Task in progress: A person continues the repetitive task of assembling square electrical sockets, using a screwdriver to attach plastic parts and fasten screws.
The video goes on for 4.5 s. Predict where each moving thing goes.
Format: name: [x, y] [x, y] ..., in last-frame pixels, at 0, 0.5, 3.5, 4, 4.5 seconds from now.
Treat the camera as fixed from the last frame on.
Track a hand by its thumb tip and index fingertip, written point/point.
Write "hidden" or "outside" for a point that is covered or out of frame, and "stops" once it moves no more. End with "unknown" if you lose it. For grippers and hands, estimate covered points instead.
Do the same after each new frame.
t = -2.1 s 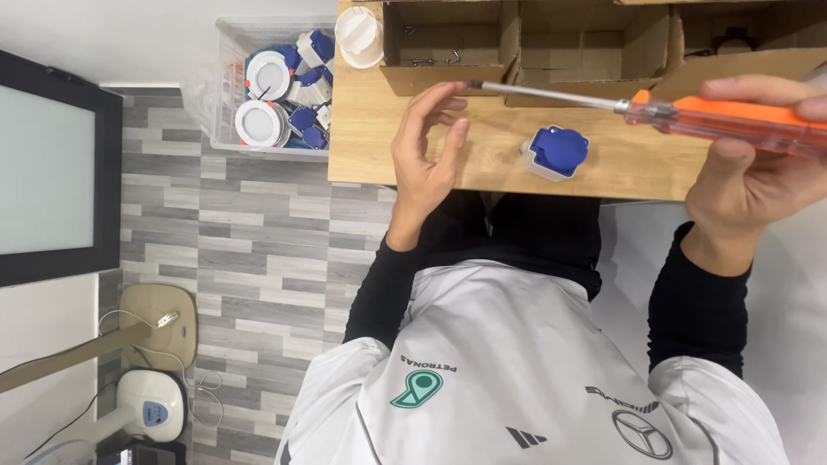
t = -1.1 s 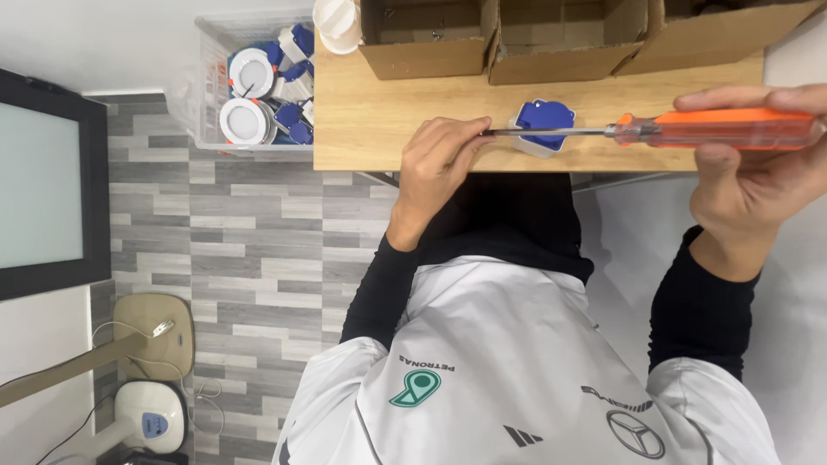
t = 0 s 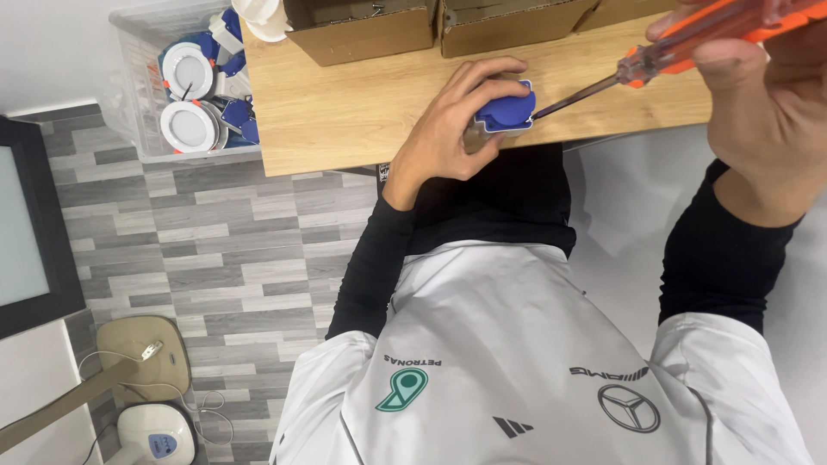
orange-handled screwdriver: [672, 54] [632, 46] hidden [629, 66] [622, 55]
small metal screw: [531, 119] [534, 115] hidden [550, 112] [544, 103]
left hand: [498, 134]/[526, 92] [507, 140]/[526, 75] [516, 143]/[529, 83] [515, 144]/[530, 82] [523, 136]/[528, 76]
right hand: [720, 30]/[681, 45] [642, 36]/[649, 32] unknown

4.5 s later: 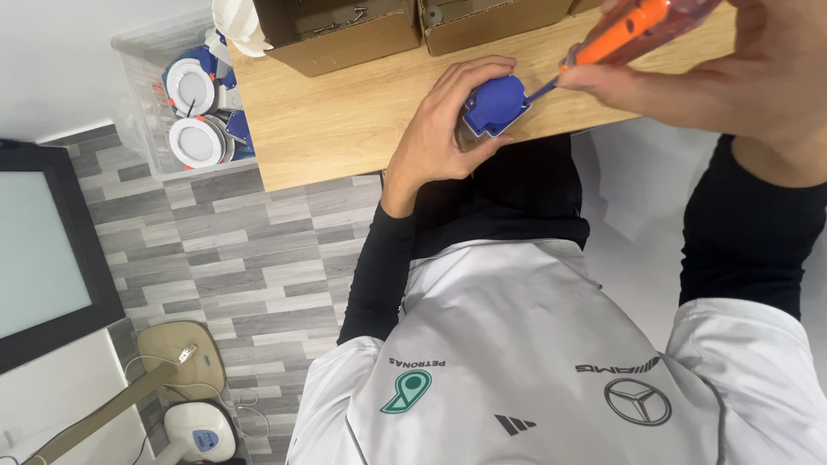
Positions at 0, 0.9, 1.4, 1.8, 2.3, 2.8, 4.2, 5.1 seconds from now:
orange-handled screwdriver: [605, 46] [629, 122] [575, 66] [532, 22] outside outside [663, 138] [672, 112]
blue and white square socket: [494, 107] [486, 100] [485, 85] [478, 94] [485, 104] [480, 97] [475, 119] [475, 119]
small metal screw: hidden hidden hidden hidden hidden outside [447, 164] [473, 168]
left hand: [511, 135]/[511, 73] [513, 132]/[497, 68] [513, 113]/[501, 52] [519, 128]/[504, 74] [522, 140]/[510, 88] [531, 159]/[497, 68] [444, 175]/[438, 169] [470, 178]/[466, 174]
right hand: [559, 84]/[667, 16] [662, 98]/[617, 99] unknown

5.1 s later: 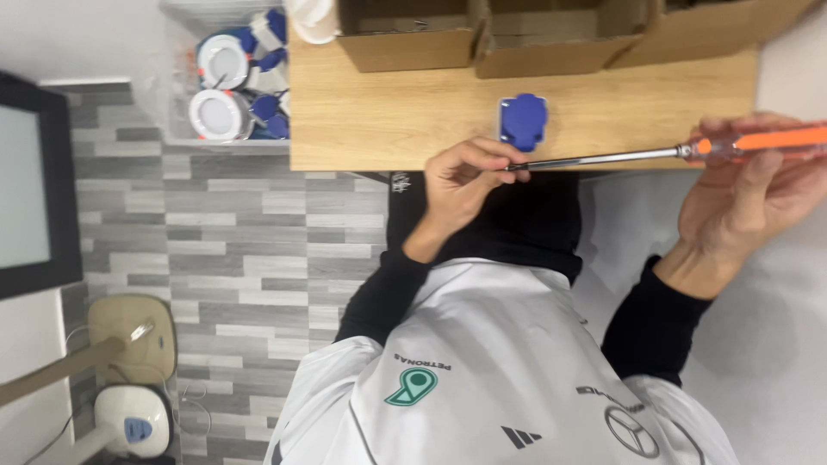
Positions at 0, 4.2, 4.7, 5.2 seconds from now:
orange-handled screwdriver: [691, 150] hidden [660, 84] [648, 72]
small metal screw: [507, 168] hidden [572, 129] [564, 132]
left hand: [505, 175]/[501, 170] [528, 157]/[547, 97] stops

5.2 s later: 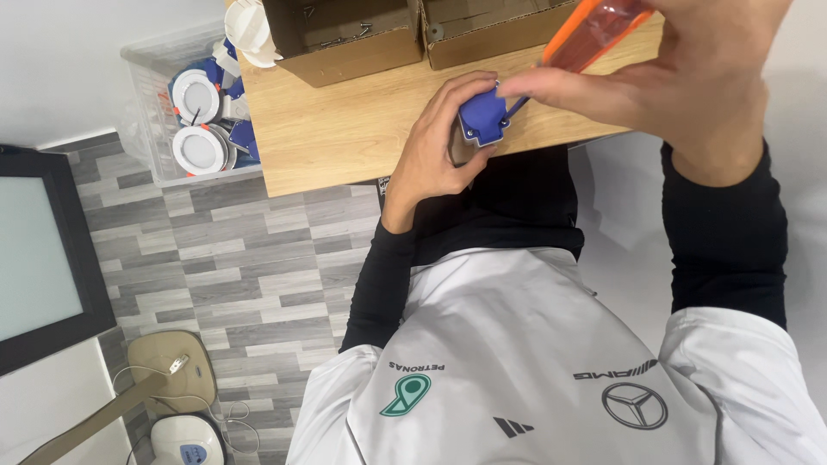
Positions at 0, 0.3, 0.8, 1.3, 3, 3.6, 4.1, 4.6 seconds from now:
orange-handled screwdriver: [575, 45] [573, 57] [562, 61] [551, 66] [562, 75] [550, 70] [605, 42] [590, 60]
left hand: [490, 146]/[495, 85] [490, 148]/[494, 86] [491, 148]/[494, 87] [492, 148]/[496, 88] [495, 147]/[495, 89] [496, 147]/[495, 89] [500, 149]/[494, 91] [516, 163]/[474, 78]
right hand: [486, 96]/[601, 33] [584, 84]/[553, 44] unknown

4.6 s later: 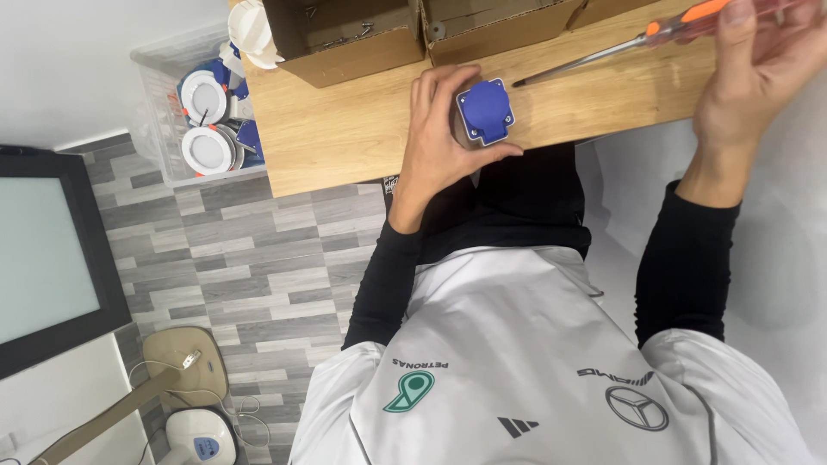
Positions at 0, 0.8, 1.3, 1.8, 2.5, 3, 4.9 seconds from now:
orange-handled screwdriver: [596, 49] [581, 69] [560, 77] stops
blue and white square socket: [485, 112] [488, 97] outside outside outside outside outside
left hand: [521, 156]/[478, 70] [502, 139]/[477, 62] outside outside outside outside outside

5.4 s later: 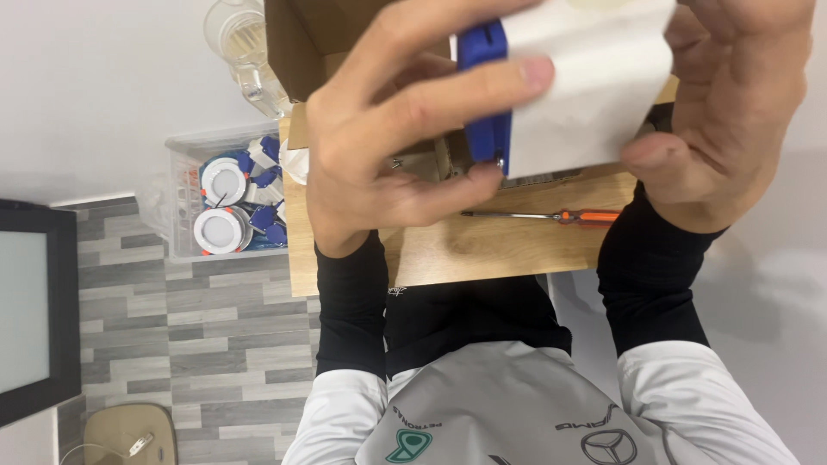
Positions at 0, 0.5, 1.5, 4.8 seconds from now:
left hand: [507, 115]/[528, 70] [530, 215]/outside [557, 210]/[497, 13] [542, 169]/[512, 47]
right hand: [641, 152]/outside [594, 172]/[679, 71] [583, 154]/[666, 15] [596, 132]/[742, 11]

